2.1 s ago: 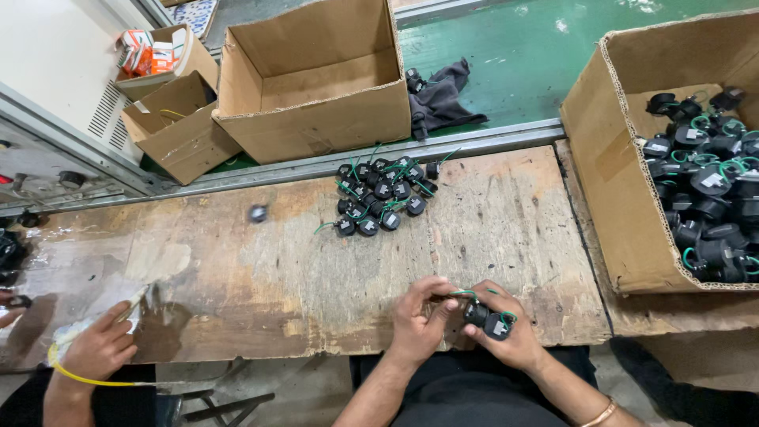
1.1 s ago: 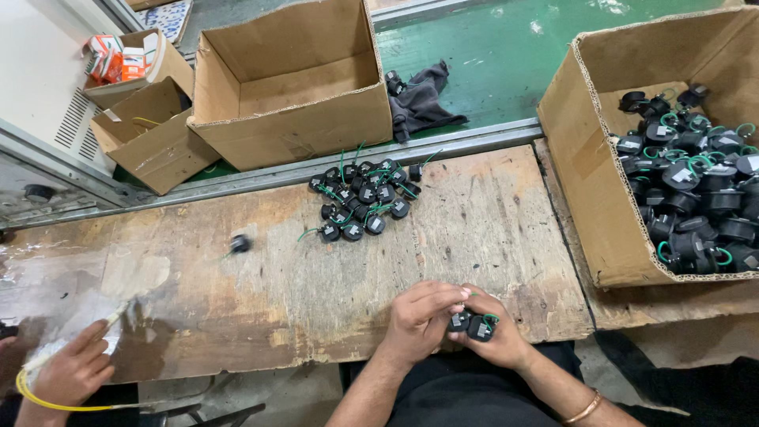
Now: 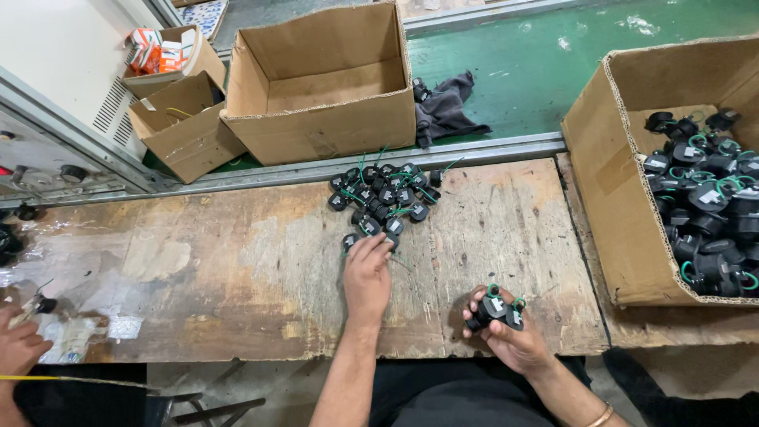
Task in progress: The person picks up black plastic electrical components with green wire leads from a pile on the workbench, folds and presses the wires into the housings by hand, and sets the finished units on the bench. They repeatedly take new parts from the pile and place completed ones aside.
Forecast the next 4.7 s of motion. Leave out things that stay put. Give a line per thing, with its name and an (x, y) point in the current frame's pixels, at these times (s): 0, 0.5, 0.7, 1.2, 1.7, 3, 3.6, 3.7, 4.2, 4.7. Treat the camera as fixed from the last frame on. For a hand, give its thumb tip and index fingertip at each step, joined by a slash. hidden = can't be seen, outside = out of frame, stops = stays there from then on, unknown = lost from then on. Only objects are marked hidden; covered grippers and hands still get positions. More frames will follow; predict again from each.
black component with green wire: hidden hidden hidden (474, 314) (471, 329) hidden hidden hidden hidden hidden
black component with green wire: (351, 242) (351, 242) (351, 242) (351, 242) (351, 242) (358, 256) (457, 313) (456, 315) (451, 327) (461, 325)
black component with green wire: hidden hidden hidden hidden hidden hidden (310, 219) (310, 219) (310, 219) (363, 257)
left hand: (384, 254)/(391, 243) (375, 241)/(380, 233) (381, 241)/(380, 236) (464, 291)/(466, 282) (475, 317)/(462, 310) (359, 252)/(346, 240) (458, 302)/(459, 293) (462, 297)/(463, 288) (461, 312)/(444, 310) (347, 291)/(342, 271)
right hand: (497, 326)/(480, 298) (501, 320)/(484, 296) (503, 320)/(486, 295) (500, 314)/(484, 283) (479, 328)/(475, 300) (675, 224)/(703, 203) (457, 332)/(455, 295) (454, 329)/(448, 301) (454, 336)/(455, 312) (456, 332)/(451, 312)

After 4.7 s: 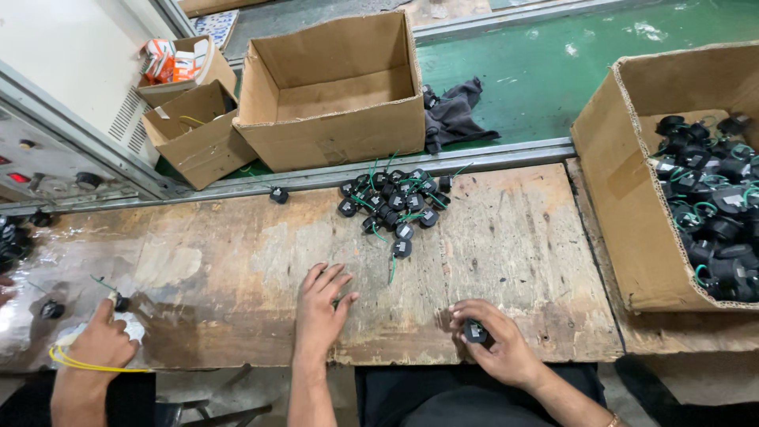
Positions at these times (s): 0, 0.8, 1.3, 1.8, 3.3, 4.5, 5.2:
black component with green wire: (373, 262) (475, 334) (468, 322) (476, 325) hidden hidden hidden
black component with green wire: (401, 248) (401, 248) (401, 248) (401, 248) (465, 336) (487, 340) (496, 330)
black component with green wire: hidden hidden hidden hidden (370, 225) (378, 259) (392, 307)
left hand: (355, 297)/(350, 277) (483, 313)/(493, 299) (466, 324)/(454, 315) (378, 272)/(391, 250) (460, 319)/(446, 313) (389, 262)/(378, 246) (388, 291)/(394, 280)
right hand: (465, 338)/(460, 318) (465, 344)/(465, 323) (461, 334)/(462, 306) (462, 337)/(461, 310) (455, 354)/(456, 320) (457, 352)/(472, 334) (462, 338)/(460, 304)

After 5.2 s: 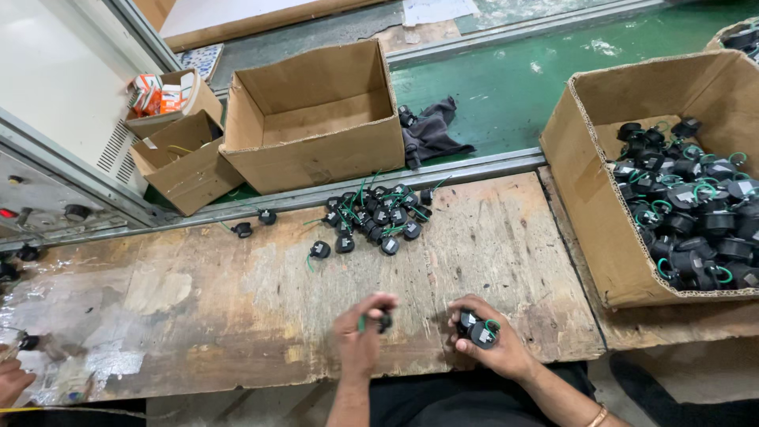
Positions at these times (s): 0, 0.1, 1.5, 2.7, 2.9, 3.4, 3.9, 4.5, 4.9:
black component with green wire: (484, 336) (481, 339) (481, 352) hidden hidden hidden hidden hidden hidden
black component with green wire: (383, 320) (418, 333) (459, 340) hidden hidden hidden hidden hidden hidden
black component with green wire: hidden hidden hidden hidden hidden hidden hidden (363, 308) (458, 333)
left hand: (379, 305)/(385, 294) (419, 315)/(430, 301) (456, 327)/(447, 322) (446, 305)/(439, 292) (431, 301)/(420, 283) (274, 213)/(235, 202) (373, 247)/(361, 227) (361, 298)/(361, 288) (440, 319)/(439, 312)
right hand: (454, 347)/(451, 313) (454, 351)/(450, 310) (458, 354)/(459, 325) (647, 231)/(658, 218) (533, 302)/(530, 285) (460, 342)/(455, 328) (462, 344)/(458, 330) (453, 339)/(441, 311) (446, 348)/(443, 330)

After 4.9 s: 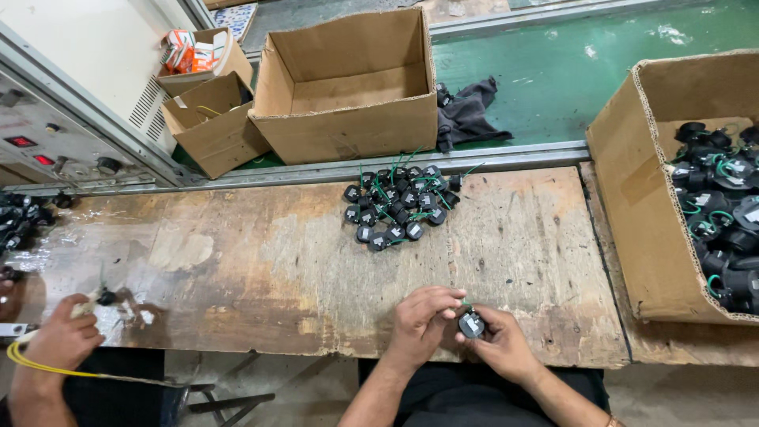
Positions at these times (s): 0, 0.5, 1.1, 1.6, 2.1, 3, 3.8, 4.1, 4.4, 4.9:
black component with green wire: (471, 324) (484, 334) hidden hidden hidden hidden hidden hidden hidden hidden
black component with green wire: (378, 242) (378, 242) (469, 336) (466, 345) (472, 346) hidden hidden hidden hidden hidden
black component with green wire: hidden hidden hidden (345, 229) (351, 231) (483, 332) (491, 353) (496, 355) (504, 340) (492, 354)
black component with green wire: hidden hidden hidden hidden hidden (363, 237) (364, 236) (372, 253) (485, 320) (469, 344)
left hand: (455, 308)/(454, 301) (415, 269)/(412, 262) (465, 314)/(465, 309) (471, 330)/(453, 325) (367, 237)/(328, 205) (462, 333)/(473, 322) (371, 244)/(364, 221) (383, 263)/(373, 254) (477, 332)/(465, 327) (462, 340)/(459, 333)
right hand: (456, 337)/(454, 319) (464, 340)/(472, 321) (454, 348)/(459, 309) (450, 355)/(455, 332) (458, 357)/(449, 322) (468, 346)/(467, 316) (458, 359)/(478, 348) (461, 361)/(483, 348) (478, 344)/(472, 306) (460, 365)/(465, 337)

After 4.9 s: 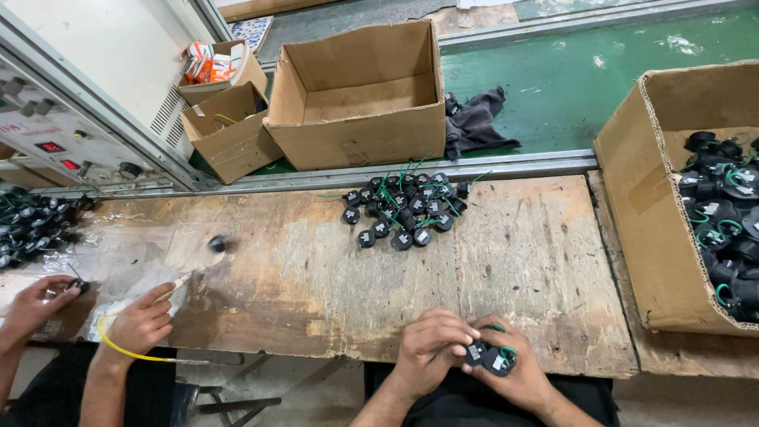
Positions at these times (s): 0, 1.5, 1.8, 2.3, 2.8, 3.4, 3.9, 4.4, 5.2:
black component with green wire: (499, 362) (504, 375) (511, 371) (539, 341) (528, 329) (514, 343) (513, 350) (546, 319) (538, 329)
black component with green wire: (476, 351) (476, 367) (484, 366) (519, 335) (509, 314) (498, 319) (497, 324) (533, 300) (532, 305)
black component with green wire: (366, 238) (366, 238) (366, 238) (376, 240) (489, 333) (482, 341) (478, 342) (518, 312) (502, 302)
black component with green wire: hidden hidden hidden (352, 215) (352, 215) (352, 215) (352, 215) (357, 219) (495, 322)
left hand: (468, 346)/(466, 339) (95, 302)/(105, 294) (259, 298)/(240, 266) (375, 244)/(377, 231) (491, 313)/(491, 305) (486, 343)/(486, 329) (484, 338)/(468, 330) (362, 228)/(362, 217) (482, 320)/(481, 311)
right hand: (467, 373)/(472, 345) (473, 379)/(468, 353) (484, 383)/(477, 355) (516, 351)/(507, 325) (503, 337)/(494, 303) (482, 344)/(488, 311) (478, 352)/(484, 321) (533, 321)/(520, 289) (507, 336)/(522, 298)

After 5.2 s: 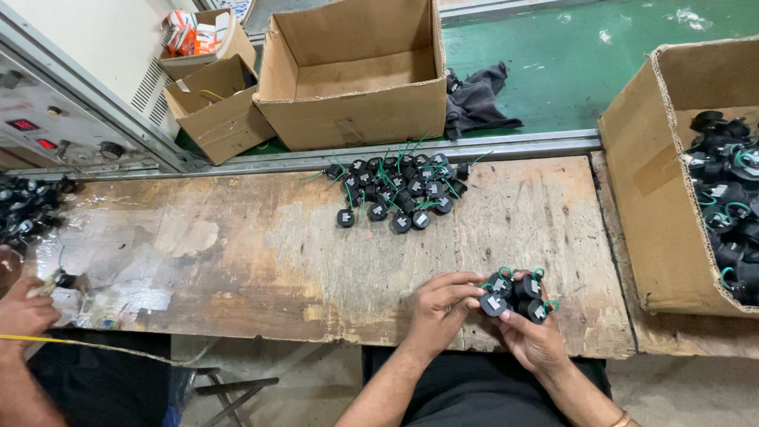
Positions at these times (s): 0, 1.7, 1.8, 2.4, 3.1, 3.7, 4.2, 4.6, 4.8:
black component with green wire: (401, 223) (401, 223) (401, 223) (405, 251) (479, 319) (485, 318) (485, 303) hidden hidden
black component with green wire: hidden hidden hidden (392, 230) (392, 230) (392, 230) (423, 275) (483, 304) (470, 317)
left hand: (480, 303)/(478, 293) (471, 294)/(467, 284) (470, 291)/(460, 271) (418, 249)/(409, 243) (472, 298)/(474, 288) (451, 280)/(447, 275) (427, 264)/(430, 259) (473, 306)/(473, 297) (472, 299)/(457, 294)

